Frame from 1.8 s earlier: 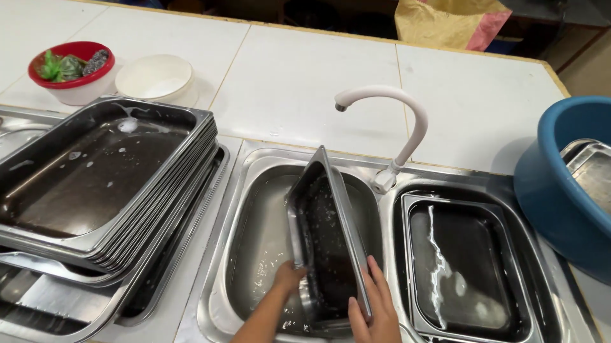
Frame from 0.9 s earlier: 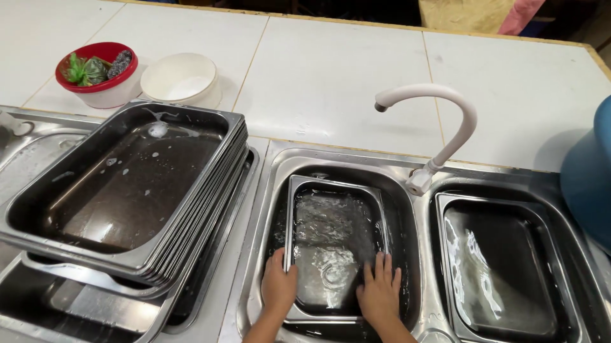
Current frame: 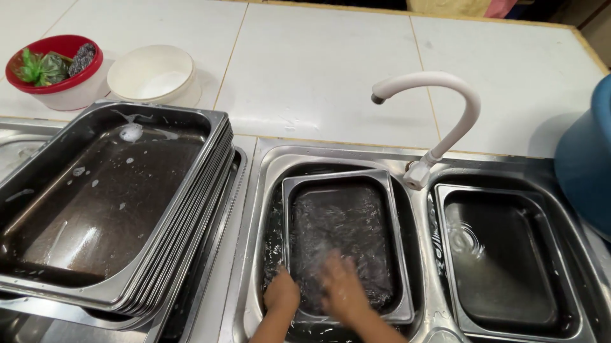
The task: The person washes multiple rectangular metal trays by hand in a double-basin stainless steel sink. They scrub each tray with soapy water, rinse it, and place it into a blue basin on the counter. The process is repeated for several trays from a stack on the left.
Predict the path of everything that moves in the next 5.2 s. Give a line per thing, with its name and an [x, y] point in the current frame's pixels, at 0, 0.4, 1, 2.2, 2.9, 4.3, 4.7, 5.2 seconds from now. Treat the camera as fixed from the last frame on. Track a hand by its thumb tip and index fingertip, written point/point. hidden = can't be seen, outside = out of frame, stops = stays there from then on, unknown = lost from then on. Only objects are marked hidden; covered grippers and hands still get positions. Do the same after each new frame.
rectangular steel tray: [344, 246] [345, 248] [330, 259] [499, 272] [506, 264] [490, 275] stops
left hand: [294, 283]/[282, 272] [302, 293]/[283, 280] [299, 281]/[281, 256] [568, 301]/[512, 242] [575, 293]/[529, 244] [450, 262]/[445, 267] [443, 260]/[444, 268] [460, 279]/[441, 268]
right hand: [325, 295]/[324, 263] [373, 279]/[387, 241] [380, 284]/[387, 265] [528, 300]/[536, 276] [517, 291]/[525, 267] [493, 240]/[505, 220] [448, 250]/[444, 233] outside

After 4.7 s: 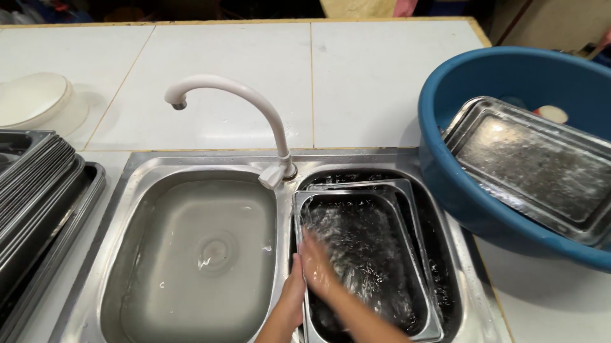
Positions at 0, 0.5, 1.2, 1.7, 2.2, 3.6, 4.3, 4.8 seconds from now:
rectangular steel tray: [363, 265] [361, 266] [366, 264] [431, 226] [462, 190] [546, 143] [569, 148] [569, 148]
rectangular steel tray: [368, 252] [368, 252] [368, 252] [355, 266] [362, 265] [362, 253] [365, 258] [366, 261]
left hand: [296, 257]/[312, 264] [319, 274]/[311, 265] [306, 257]/[321, 266] [317, 296]/[315, 293] [332, 299]/[319, 280] [332, 283]/[302, 260] [324, 285]/[314, 278] [327, 276]/[325, 284]
right hand: [301, 246]/[306, 229] outside/[357, 337] [430, 288]/[435, 292] outside/[560, 277] outside outside [374, 276]/[377, 250] [327, 258]/[329, 233]

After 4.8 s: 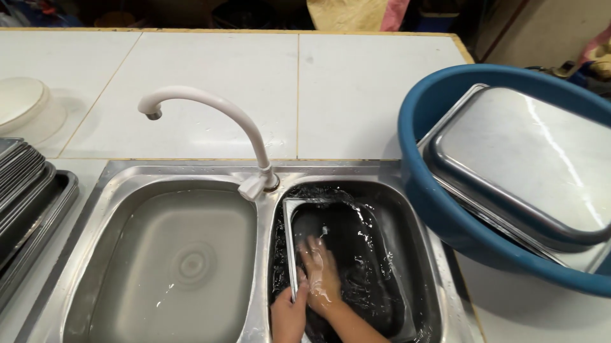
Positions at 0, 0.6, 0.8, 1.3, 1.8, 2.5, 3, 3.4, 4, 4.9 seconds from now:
rectangular steel tray: [344, 272] [345, 273] [349, 273] [338, 271] [341, 291] [352, 269] [377, 237] [519, 164] [535, 149] [541, 156]
left hand: [304, 287]/[303, 294] [302, 288]/[293, 296] [299, 284]/[293, 294] [297, 298]/[282, 290] [286, 308]/[285, 301] [271, 243]/[285, 237] [282, 248]/[293, 247] [410, 180]/[385, 162] [487, 181]/[447, 159] [383, 242]/[380, 223]
right hand: [304, 269]/[307, 243] [319, 263]/[319, 237] [311, 321]/[307, 301] outside/[361, 338] outside [453, 298]/[445, 294] [510, 258]/[483, 264] outside outside/[609, 191] [591, 220]/[599, 212]

